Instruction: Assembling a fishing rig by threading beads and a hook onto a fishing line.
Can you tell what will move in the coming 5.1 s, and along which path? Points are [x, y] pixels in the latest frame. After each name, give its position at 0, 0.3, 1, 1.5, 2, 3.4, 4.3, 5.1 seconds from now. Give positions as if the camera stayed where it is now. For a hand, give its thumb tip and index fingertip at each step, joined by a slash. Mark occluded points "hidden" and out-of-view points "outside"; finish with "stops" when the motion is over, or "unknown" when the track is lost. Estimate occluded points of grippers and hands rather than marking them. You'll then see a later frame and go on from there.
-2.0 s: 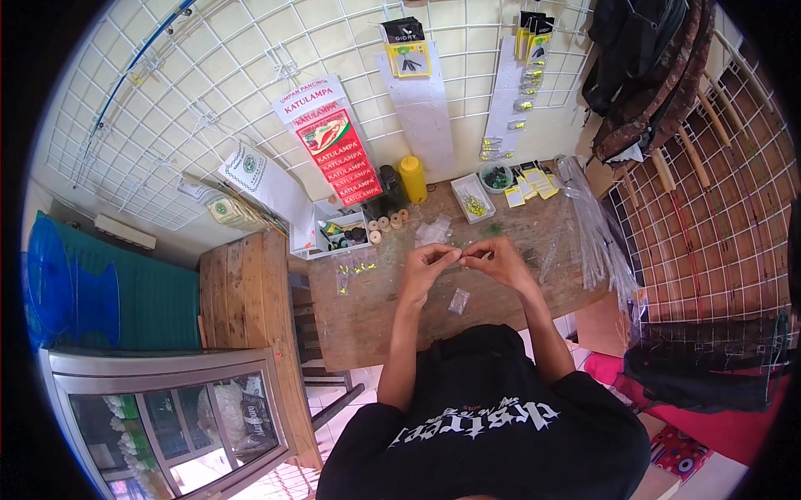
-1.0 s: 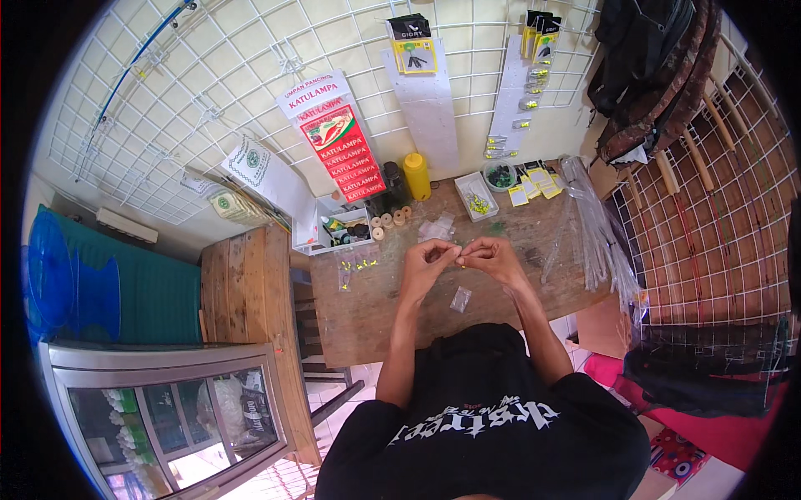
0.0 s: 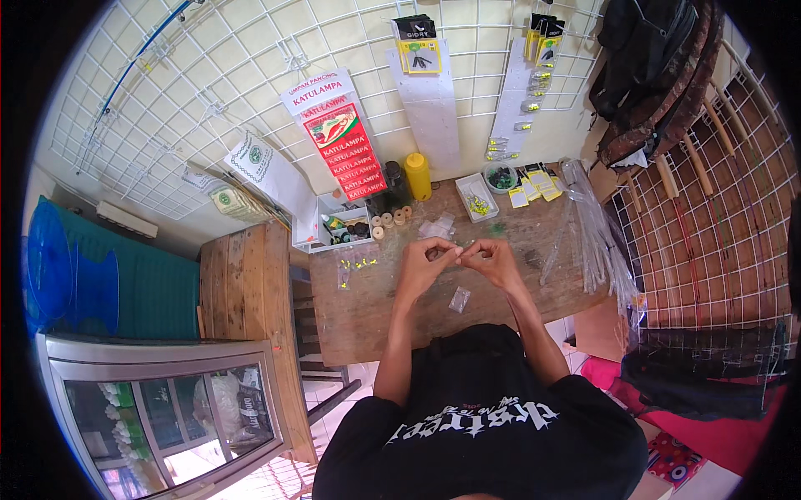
fishing rig with yellow beads: [459, 257] [460, 254] [460, 265] [461, 260] [460, 264] [485, 289] [484, 278] hidden
small clear zip bag: [459, 299] [459, 299] [459, 299] [459, 299] [459, 299] [461, 296] [459, 272] [467, 287]
left hand: [457, 252]/[454, 251] [453, 249]/[454, 243] [461, 259]/[462, 254] [461, 251]/[459, 249] [463, 251]/[458, 249] [463, 297]/[457, 283] [454, 275]/[460, 254] [465, 294]/[471, 256]
right hand: [459, 262]/[461, 260] [463, 259]/[461, 257] [463, 266]/[462, 264] [460, 260]/[459, 258] [460, 259]/[461, 257] [485, 287]/[487, 288] [485, 278]/[487, 277] [474, 304]/[475, 295]

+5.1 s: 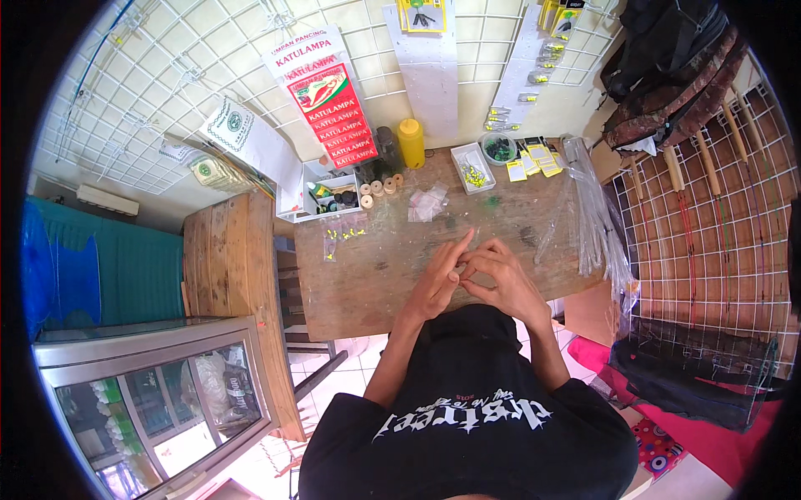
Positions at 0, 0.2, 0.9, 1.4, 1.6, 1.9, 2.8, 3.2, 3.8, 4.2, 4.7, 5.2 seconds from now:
left hand: [460, 275]/[467, 232] [458, 270]/[470, 238] [459, 280]/[466, 255] [449, 280]/[457, 255] [450, 278]/[461, 252] [451, 269]/[464, 247] [469, 280]/[473, 255] [472, 281]/[478, 254] [472, 273]/[475, 247] [468, 270]/[472, 242] [460, 263]/[477, 239] [464, 268]/[481, 248]
right hand: [468, 284]/[469, 274] [467, 282]/[468, 272] [473, 301]/[471, 290] [470, 305]/[470, 294] [471, 302]/[471, 292] [474, 296]/[475, 290] [475, 260]/[474, 253] [475, 266]/[475, 258] [480, 258]/[478, 247] [483, 257]/[478, 241] [490, 253]/[486, 236] [480, 267]/[479, 249]

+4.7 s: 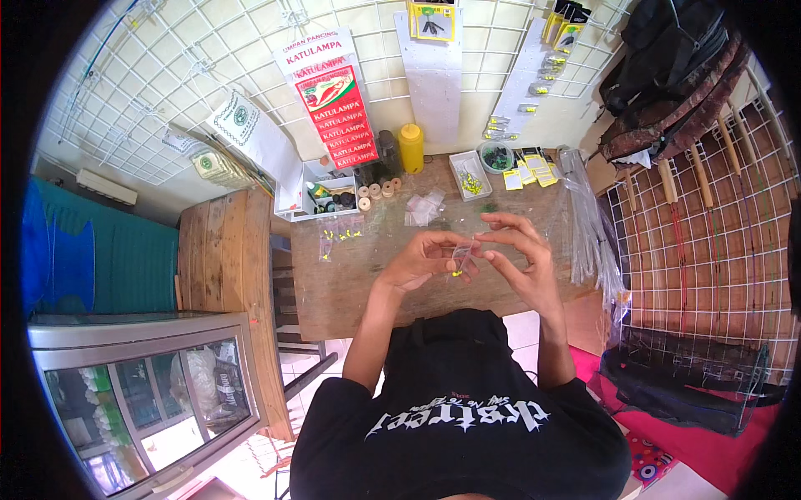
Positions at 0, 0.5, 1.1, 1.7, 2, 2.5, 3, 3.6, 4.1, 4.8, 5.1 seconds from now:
fishing rig with yellow beads: [456, 270] [456, 262] [451, 248] [453, 262] [449, 256] [457, 250] [460, 250] [421, 256] [396, 261] [368, 261] [356, 262]
small clear zip bag: [459, 260] [460, 259] [461, 245] [458, 254] [456, 248] [463, 240] [465, 238] [456, 239] [397, 253] [344, 256] [341, 261]
left hand: [456, 266]/[473, 244] [460, 270]/[477, 252] [468, 253]/[478, 246] [467, 239]/[470, 230] [462, 237]/[465, 233] [461, 230]/[463, 223] [462, 230]/[454, 204] [453, 238]/[441, 210] [390, 247]/[390, 245] [340, 254]/[334, 252] [338, 259]/[333, 256]
right hand: [486, 257]/[482, 240] [475, 271]/[475, 252] [480, 244]/[481, 237] [476, 243]/[475, 241] [475, 240]/[474, 231] [477, 233]/[484, 219] [475, 233]/[490, 225] [458, 239]/[471, 230] [404, 243]/[412, 232] [350, 251]/[350, 249] [349, 255]/[346, 250]

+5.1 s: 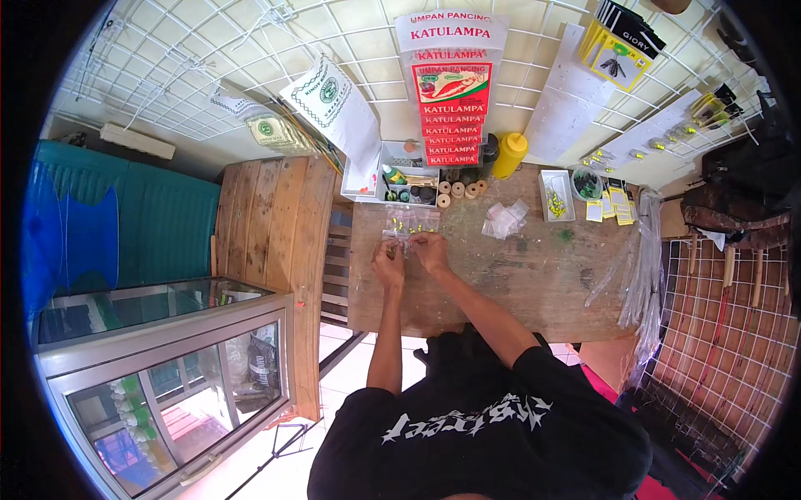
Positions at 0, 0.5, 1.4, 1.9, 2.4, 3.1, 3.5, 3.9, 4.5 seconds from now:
fishing rig with yellow beads: [423, 256] [403, 249] [404, 254] [403, 252] [403, 252] [402, 252] [411, 246] [422, 247] [408, 243]
small clear zip bag: [403, 247] [403, 242] [407, 246] [406, 244] [410, 239] [405, 245] [412, 240] [422, 241] [410, 238]
left hand: [400, 245]/[395, 241] [393, 244]/[378, 235] [396, 230]/[399, 215] [399, 239]/[396, 220] [405, 245]/[395, 222] [395, 246]/[387, 230] [396, 245]/[390, 232] [401, 247]/[394, 245] [389, 242]/[384, 235]
right hand: [413, 243]/[411, 237] [415, 249]/[412, 242] [422, 269]/[408, 250] [421, 270]/[408, 251] [423, 254]/[417, 237] [416, 243]/[419, 239] [421, 235]/[422, 230] [431, 236]/[431, 232] [415, 231]/[417, 224]

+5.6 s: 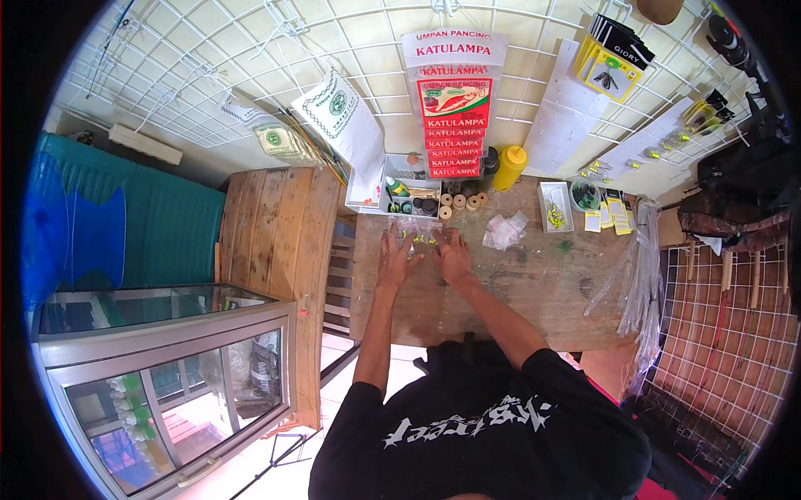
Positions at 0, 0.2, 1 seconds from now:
left hand: [420, 257]/[413, 232] [419, 258]/[411, 232] [411, 265]/[398, 249]
right hand: [434, 253]/[435, 231] [434, 252]/[434, 229] [453, 263]/[449, 240]

